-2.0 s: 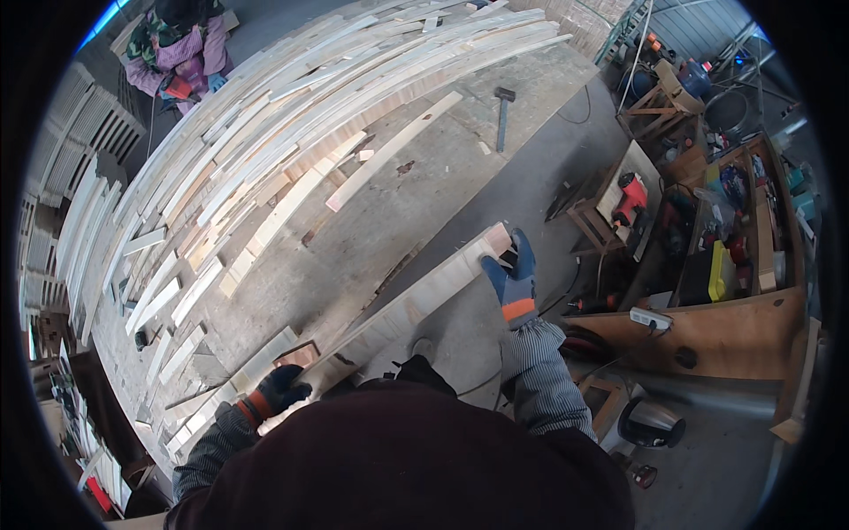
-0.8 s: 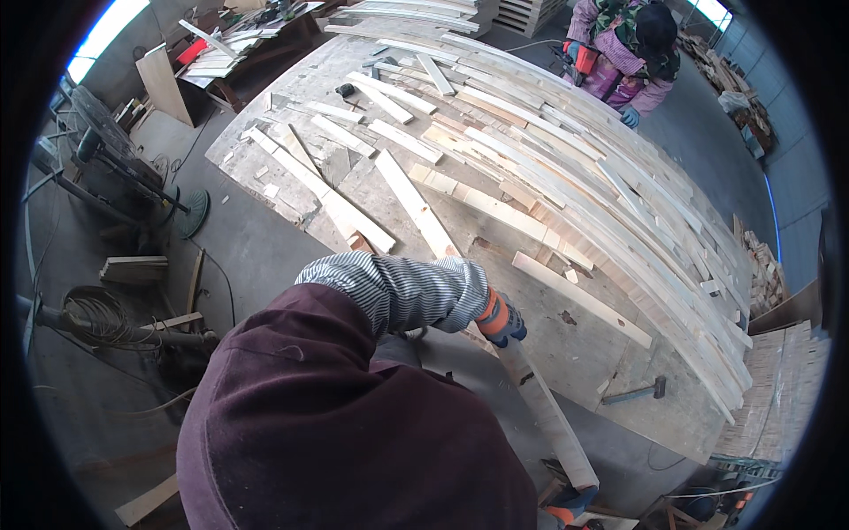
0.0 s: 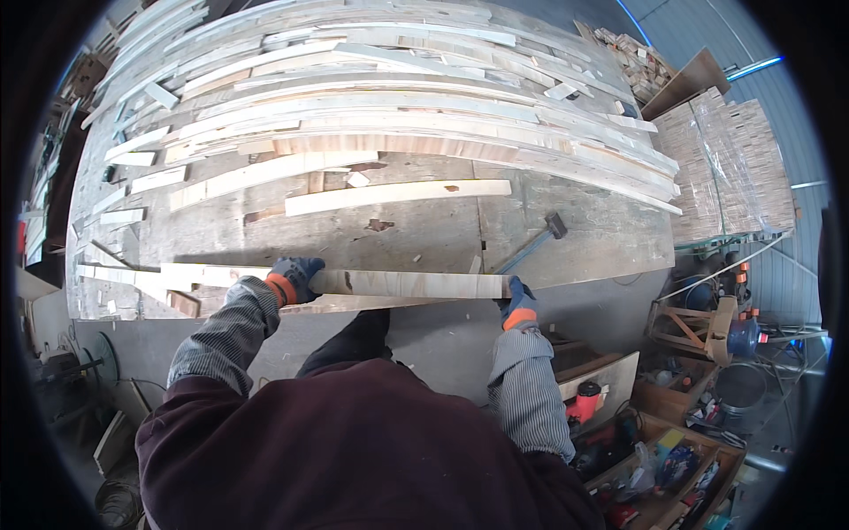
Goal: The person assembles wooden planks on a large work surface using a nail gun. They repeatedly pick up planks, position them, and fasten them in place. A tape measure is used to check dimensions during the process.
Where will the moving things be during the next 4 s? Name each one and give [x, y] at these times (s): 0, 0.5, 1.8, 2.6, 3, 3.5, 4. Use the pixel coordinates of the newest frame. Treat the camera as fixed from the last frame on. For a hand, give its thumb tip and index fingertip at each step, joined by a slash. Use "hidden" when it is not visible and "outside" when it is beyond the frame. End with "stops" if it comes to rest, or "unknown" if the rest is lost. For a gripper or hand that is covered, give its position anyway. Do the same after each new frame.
long knotty wooden plank: [345, 281] [374, 253] [380, 244] [394, 244] [393, 251] [386, 255] [384, 255]
red nail gun: [585, 401] [585, 401] [585, 401] [575, 414] [586, 389] [541, 271] [534, 275]
left hand: [318, 290]/[320, 265] [362, 273]/[365, 237] [369, 259]/[372, 230] [438, 257]/[434, 229] [449, 263]/[440, 238] [459, 268]/[449, 244] [461, 264]/[451, 243]
right hand: [515, 276]/[512, 276] [508, 242]/[503, 247] [552, 288]/[568, 290] [556, 424]/[566, 428] [555, 407]/[559, 408] [527, 309]/[526, 322] [515, 318]/[515, 329]

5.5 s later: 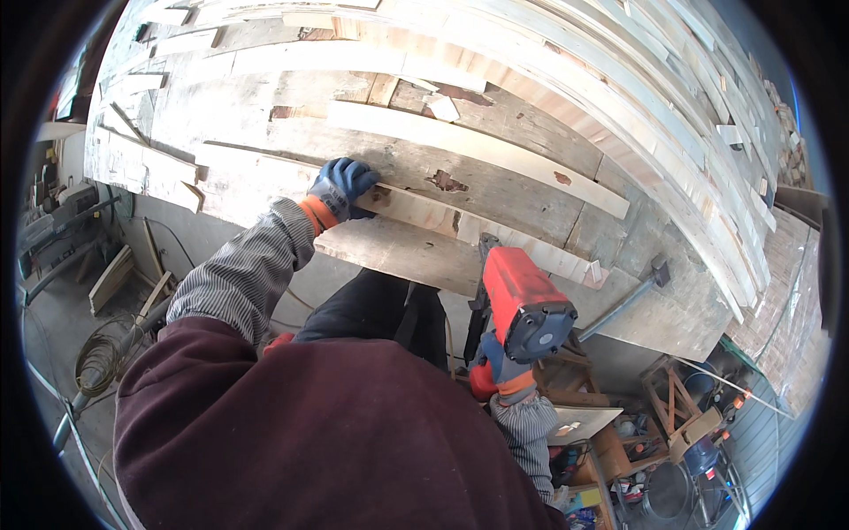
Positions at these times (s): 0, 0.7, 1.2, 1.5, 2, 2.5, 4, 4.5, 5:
long knotty wooden plank: [405, 208] [403, 188] [398, 192] [380, 190] [359, 182] [395, 193] [436, 198] stops
red nail gun: [515, 307] [500, 311] [368, 290] [280, 237] [235, 214] [457, 308] [238, 245] [268, 236] [243, 235]
long pale wooden plank: [149, 156] [149, 156] [149, 156] [149, 156] [149, 156] [149, 156] [133, 154] [119, 152] [130, 133]
wooden plank with a dark brown end: hidden hidden hidden hidden hidden hidden [119, 131] [132, 151] [117, 124]
left hand: [367, 216]/[378, 175] [376, 203]/[379, 171] [352, 206]/[360, 154] [306, 192]/[313, 156] [310, 191]/[317, 157] [303, 190]/[311, 156] [191, 183]/[190, 146] [159, 188]/[162, 160] [174, 154]/[175, 120]
right hand: [482, 337]/[485, 326] [504, 325]/[507, 335] [417, 326]/[412, 344] [355, 287]/[357, 287] [310, 266]/[311, 266] [464, 318]/[474, 310] [324, 293]/[332, 283] [327, 289]/[334, 285] [298, 282]/[308, 278]

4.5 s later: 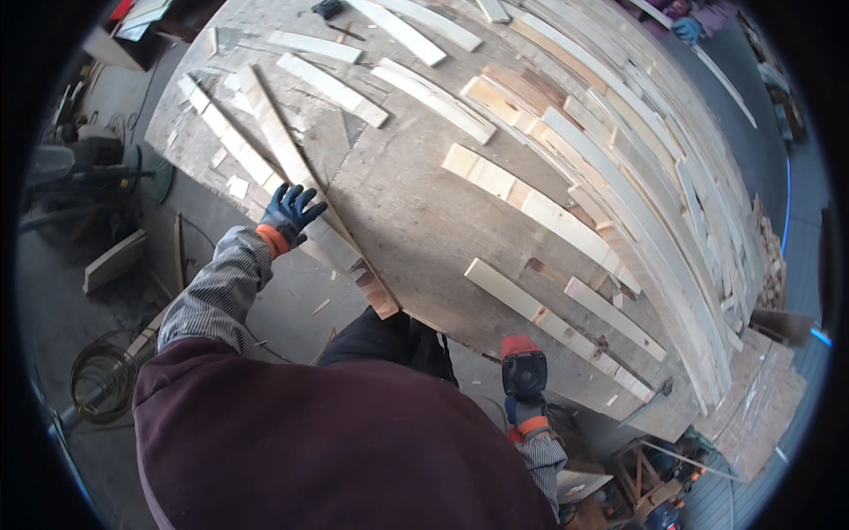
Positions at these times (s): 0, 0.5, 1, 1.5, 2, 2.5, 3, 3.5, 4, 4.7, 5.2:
red nail gun: [523, 368] [509, 369] [511, 373] [514, 365] [521, 367] [511, 363] [495, 352] [504, 378] [522, 396] [527, 398] [529, 399]
long pale wooden plank: [252, 159] [283, 145] [298, 137] stops
wooden plank with a dark brown end: [308, 185] [318, 145] [418, 211] stops
wide pale plank with cross stripes: [550, 215] [550, 215] [551, 225] [522, 254] [430, 222] [404, 219] [403, 228] [451, 264] [447, 265] [437, 255] [441, 256]
left hand: [301, 238]/[322, 208] [341, 210]/[363, 172] [462, 198]/[471, 165] [382, 235]/[377, 236] [291, 184]/[302, 148] [450, 270]/[478, 229] [466, 281]/[477, 252] [509, 316]/[515, 296] [512, 317]/[525, 288] [505, 317]/[525, 284] [512, 319]/[532, 289]
right hand: [507, 397]/[508, 393] [495, 392]/[500, 390] [494, 395]/[492, 395] [496, 387]/[490, 389] [496, 394]/[497, 391] [500, 389]/[500, 390] [482, 382]/[494, 362] [492, 402]/[500, 390] [501, 415]/[502, 408] [507, 418]/[508, 411] [507, 417]/[511, 407]

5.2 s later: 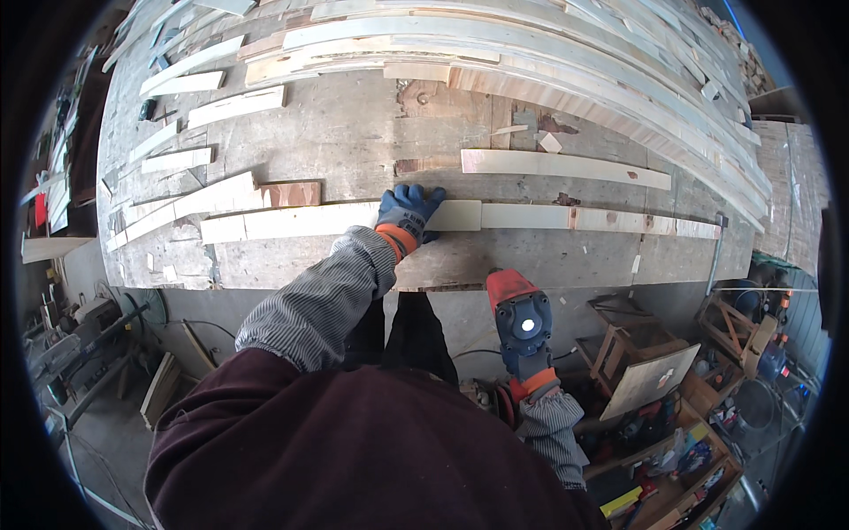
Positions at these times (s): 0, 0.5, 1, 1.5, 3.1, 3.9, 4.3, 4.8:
red nail gun: [519, 313] [517, 314] [522, 302] [525, 296] [510, 290] [509, 288] [516, 282] [518, 296]
wide pale plank with cross stripes: [338, 219] [338, 219] [338, 217] [337, 200] [334, 244] [327, 219] [335, 222] [309, 224]
left hand: [435, 236]/[439, 193] [441, 237]/[437, 192] [433, 208]/[414, 169] [307, 305]/[292, 287] [259, 255]/[258, 239] [270, 245]/[269, 211] [276, 245]/[275, 212] [234, 205]/[232, 180]
right hand: [501, 345]/[503, 331] [501, 338]/[501, 326] [502, 332]/[502, 335] [508, 322]/[512, 316] [519, 308]/[517, 315] [508, 314]/[505, 324] [516, 313]/[512, 324] [523, 311]/[519, 323]

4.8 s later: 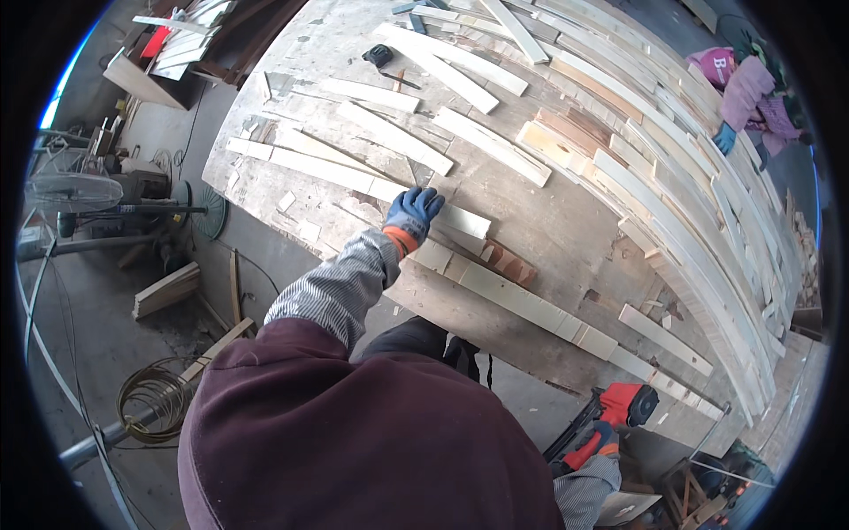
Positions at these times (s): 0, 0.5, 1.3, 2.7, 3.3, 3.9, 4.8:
red nail gun: [613, 415] [617, 412] [611, 413] [605, 309] [613, 297] stops
long pale wooden plank: [356, 179] [349, 184] [327, 152] [346, 132] stops
left hand: [429, 222]/[443, 200] [421, 207]/[429, 200] [435, 211]/[452, 174] [487, 142]/[476, 117] [486, 135]/[486, 107] stops
right hand: [593, 422]/[586, 430] [596, 423]/[588, 431] [587, 426]/[580, 427] [580, 336]/[605, 323] [666, 161]/[665, 151] [652, 150]/[655, 141] [650, 155]/[656, 151]

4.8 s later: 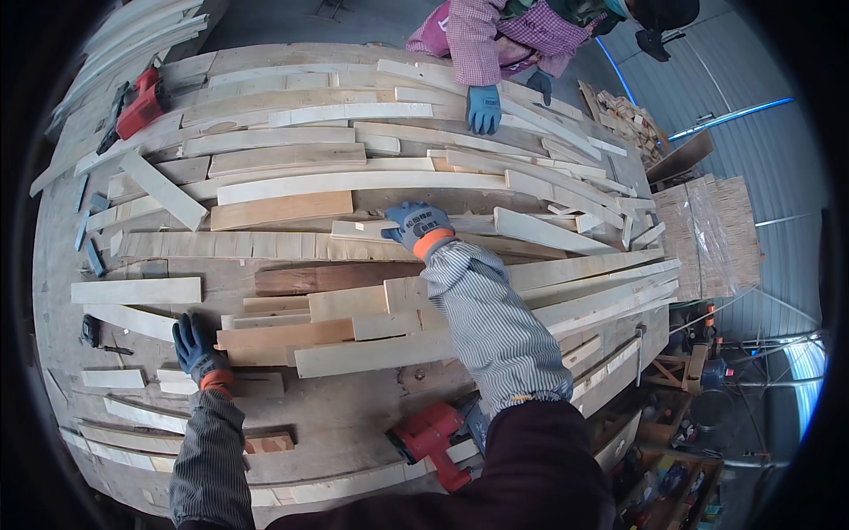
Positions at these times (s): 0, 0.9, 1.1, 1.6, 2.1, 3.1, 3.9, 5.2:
short light tan plank: [405, 232] [388, 227] stops
bunch of long thin pale planks: [361, 180] [348, 185] [352, 186] [354, 188] [320, 189] [297, 186] [342, 204] [317, 215]
short pale wooden slat: [163, 189] [163, 189] [151, 223] [148, 220] [144, 219] [121, 210] stops
left hand: [208, 339]/[190, 313] [207, 341]/[188, 317] [207, 339]/[189, 316] [206, 340]/[190, 315] [221, 334]/[196, 316] [225, 331]/[200, 312] [206, 341]/[189, 317] [223, 339]/[198, 316]
right hand: [384, 232]/[392, 214] [374, 189]/[385, 159] [372, 197]/[385, 174] [374, 187]/[380, 174] [383, 183]/[387, 170] [363, 179]/[373, 170] [363, 190]/[392, 191] [402, 174]/[401, 165]

